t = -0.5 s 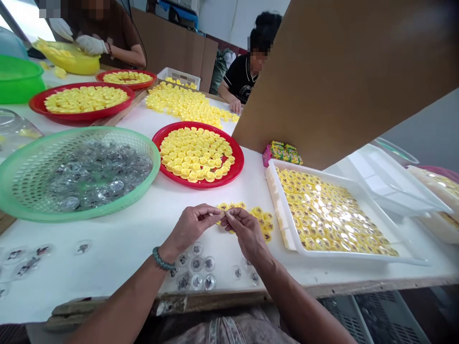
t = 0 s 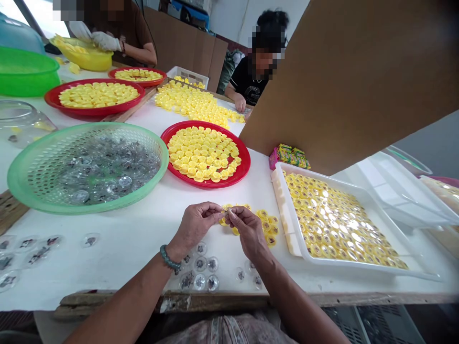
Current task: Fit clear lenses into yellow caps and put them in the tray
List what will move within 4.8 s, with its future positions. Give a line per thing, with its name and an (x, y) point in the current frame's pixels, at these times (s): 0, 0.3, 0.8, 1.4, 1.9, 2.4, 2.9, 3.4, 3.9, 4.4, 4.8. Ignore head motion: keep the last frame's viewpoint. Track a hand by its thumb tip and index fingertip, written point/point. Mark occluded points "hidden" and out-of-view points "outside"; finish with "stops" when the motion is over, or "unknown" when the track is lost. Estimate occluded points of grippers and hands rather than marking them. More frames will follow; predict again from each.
yellow plastic cap: hidden hidden (210, 210) (210, 210) (210, 210) (210, 209) (210, 212) (210, 218) (215, 221) (230, 233) (230, 233)
clear printed lens: (224, 214) (220, 216) hidden hidden hidden hidden hidden hidden (212, 217) (218, 222) (223, 227)
left hand: (225, 214)/(224, 211) (220, 216)/(220, 213) (222, 229)/(222, 215) (224, 225)/(219, 208) (209, 211)/(207, 196) (210, 212)/(211, 207) (208, 213)/(210, 202) (211, 212)/(209, 206) (216, 216)/(211, 207) (226, 224)/(217, 213) (228, 218)/(217, 212)
right hand: (229, 214)/(228, 214) (231, 222)/(225, 209) (220, 237)/(215, 220) (219, 230)/(213, 218) (221, 215)/(220, 205) (217, 212)/(211, 206) (213, 215)/(216, 212) (210, 219)/(213, 215) (219, 228)/(219, 213) (267, 247)/(272, 237) (268, 249)/(271, 242)

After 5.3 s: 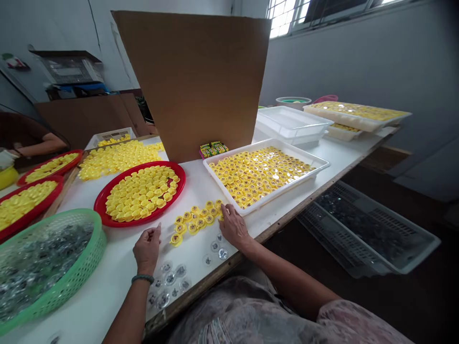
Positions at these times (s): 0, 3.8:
right hand: (223, 221)/(221, 206) (232, 160)/(228, 161)

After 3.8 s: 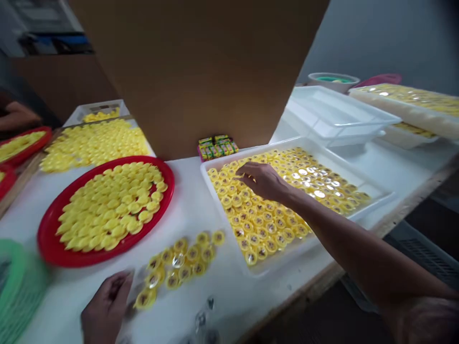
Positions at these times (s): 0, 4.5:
right hand: (242, 178)/(237, 177) (261, 177)/(255, 171)

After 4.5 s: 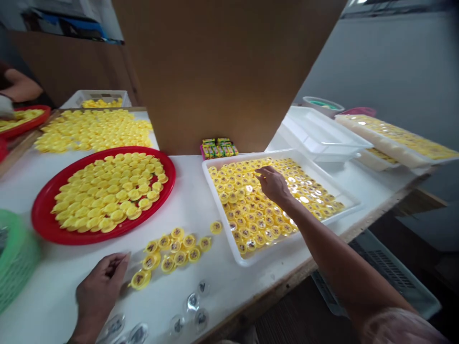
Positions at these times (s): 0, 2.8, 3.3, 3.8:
yellow cap with lens: (216, 227) (268, 172) hidden hidden
right hand: (257, 177)/(252, 172) (264, 163)/(268, 168) (266, 166)/(269, 165) (258, 175)/(255, 173)

